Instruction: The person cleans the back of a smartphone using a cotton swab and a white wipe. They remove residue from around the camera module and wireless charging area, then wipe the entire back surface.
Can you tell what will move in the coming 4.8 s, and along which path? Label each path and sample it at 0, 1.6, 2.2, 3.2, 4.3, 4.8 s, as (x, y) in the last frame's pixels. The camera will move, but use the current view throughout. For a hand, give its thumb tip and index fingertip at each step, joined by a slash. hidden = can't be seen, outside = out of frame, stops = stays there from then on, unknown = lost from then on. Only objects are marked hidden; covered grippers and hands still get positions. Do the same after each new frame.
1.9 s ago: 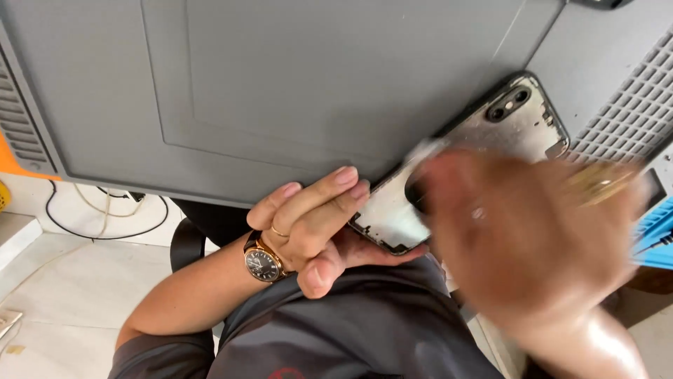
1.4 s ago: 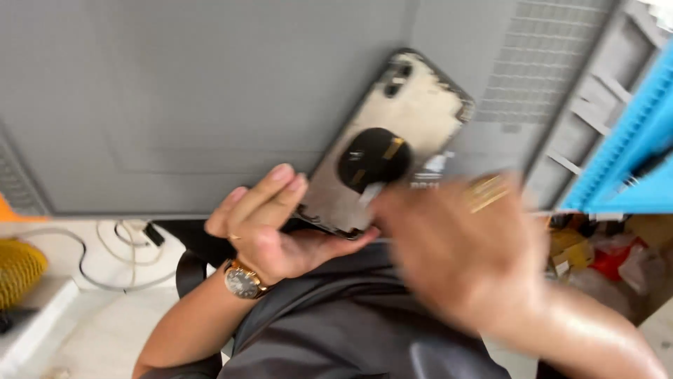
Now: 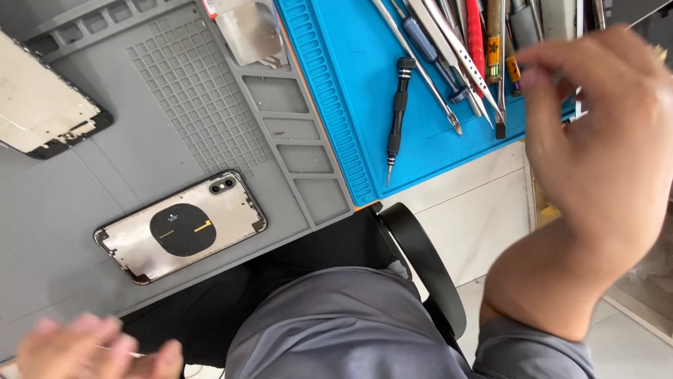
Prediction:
silver craft knife: hidden (372, 232) (308, 239) (294, 241) (275, 243) (277, 241)
left hand: (174, 339)/(126, 330) (150, 296)/(149, 269) (183, 233)/(195, 201) (175, 231)/(191, 203) stops
right hand: (539, 70)/(519, 62) (362, 239)/(364, 232) (295, 232)/(292, 223) (284, 233)/(284, 225) (265, 227)/(260, 227) (268, 227)/(265, 225)

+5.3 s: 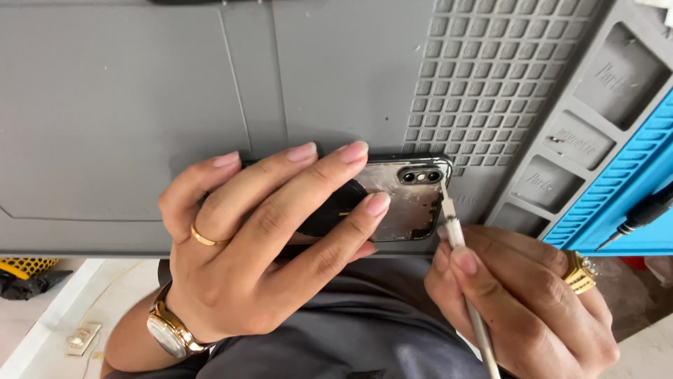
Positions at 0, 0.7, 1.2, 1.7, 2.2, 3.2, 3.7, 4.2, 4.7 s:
right hand: (442, 252)/(459, 258) (446, 244)/(461, 255) (440, 249)/(453, 258) (444, 244)/(458, 255) (452, 240)/(467, 255) (446, 246)/(465, 260) (444, 248)/(461, 262) (444, 245)/(462, 259) (447, 239)/(463, 254)

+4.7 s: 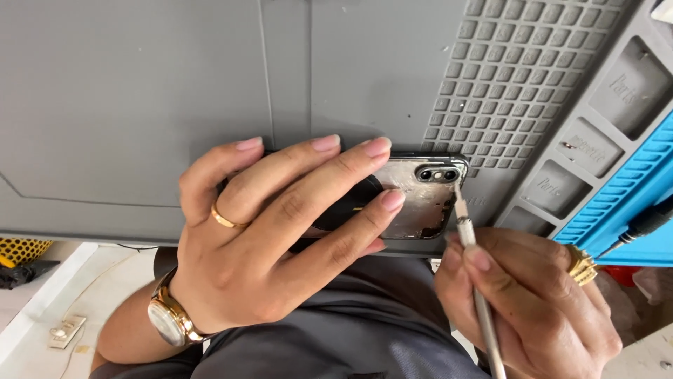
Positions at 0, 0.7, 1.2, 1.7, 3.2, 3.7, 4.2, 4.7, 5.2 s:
smartphone with exposed metal back: (351, 196) (346, 199) (341, 201) (336, 193) (340, 196) (340, 198) (338, 199) (341, 202) (341, 205)
silver craft knife: (480, 288) (528, 283) (622, 298) hidden (603, 230) (598, 232) (587, 237) (585, 219) (577, 228)
left hand: (379, 237)/(398, 196) (382, 243)/(396, 195) (373, 215)/(367, 203) (340, 212)/(346, 190) (342, 215)/(346, 199) (344, 202)/(342, 202) (337, 225)/(343, 200) (342, 229)/(347, 201) (339, 240)/(347, 200)
right hand: (455, 237)/(472, 252) (480, 228)/(512, 234) (569, 283)/(586, 277) unknown

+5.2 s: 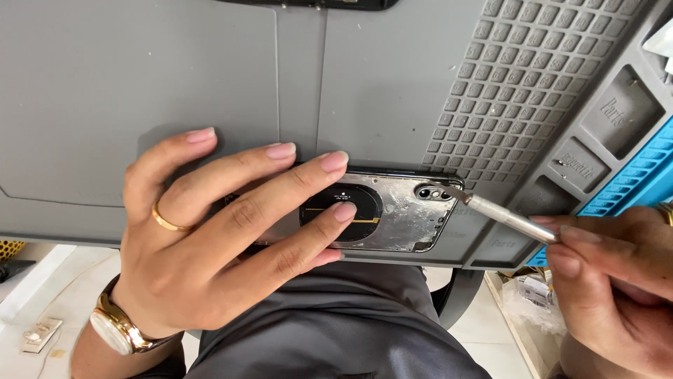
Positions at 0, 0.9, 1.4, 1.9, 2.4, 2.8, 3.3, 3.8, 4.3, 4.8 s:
smartphone with exposed metal back: (340, 211) (339, 212) (336, 213) (335, 213) (330, 212) (335, 213) (343, 204) (336, 205) (324, 208) (324, 208)
silver craft knife: (555, 238) (553, 242) (558, 240) (550, 236) (535, 237) (539, 229) (530, 231) (535, 231) (545, 232) (539, 233)
left hand: (337, 244)/(345, 206) (338, 234)/(344, 210) (336, 203)/(332, 216) (334, 203)/(332, 211) (333, 204)/(336, 207) (343, 197)/(328, 204) (308, 255)/(320, 215) (268, 258)/(272, 196) (259, 254)/(268, 195) (257, 252)/(268, 195)
right hand: (554, 256)/(565, 236) (551, 252)/(552, 238) (554, 264)/(564, 241) (543, 249)/(552, 228) (524, 256)/(533, 229) (522, 246)/(525, 226) (510, 241)/(519, 228) (506, 243)/(516, 222) (504, 237)/(521, 218) (492, 237)/(510, 216)

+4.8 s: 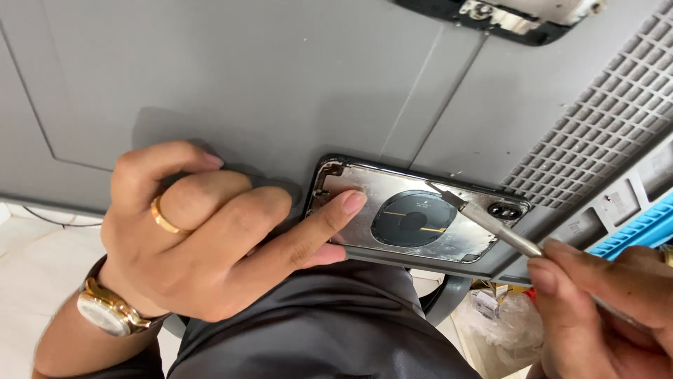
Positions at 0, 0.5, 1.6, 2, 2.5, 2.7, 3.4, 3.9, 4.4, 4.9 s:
smartphone with exposed metal back: (414, 213) (397, 218) (419, 249) outside outside outside outside outside outside outside
silver craft knife: (536, 253) (500, 238) (670, 229) outside (590, 164) (583, 171) outside stops
left hand: (342, 248)/(352, 193) (332, 251)/(352, 186) (344, 238)/(387, 145) (453, 318)/(426, 296) outside outside outside outside outside/(427, 373) outside/(425, 376)
right hand: (532, 254)/(548, 237) (491, 252)/(498, 236) (669, 325)/(606, 326) outside outside (659, 273)/outside outside outside (543, 355)/(549, 357) (492, 305)/(494, 291)

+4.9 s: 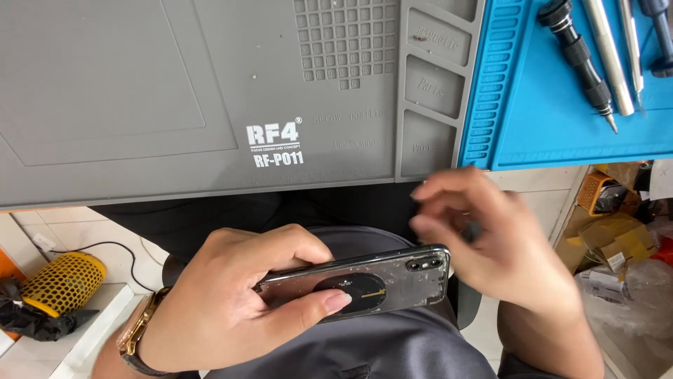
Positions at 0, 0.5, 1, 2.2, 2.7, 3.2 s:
smartphone with exposed metal back: (350, 286) (363, 324) (341, 336) (6, 157) (18, 172) hidden
left hand: (343, 293)/(323, 279) (350, 322)/(325, 304) (333, 326)/(307, 305) (199, 181)/(123, 89) (166, 152)/(83, 112) outside
right hand: (430, 219)/(430, 205) (370, 189)/(397, 149) (381, 186)/(396, 169) outside unknown

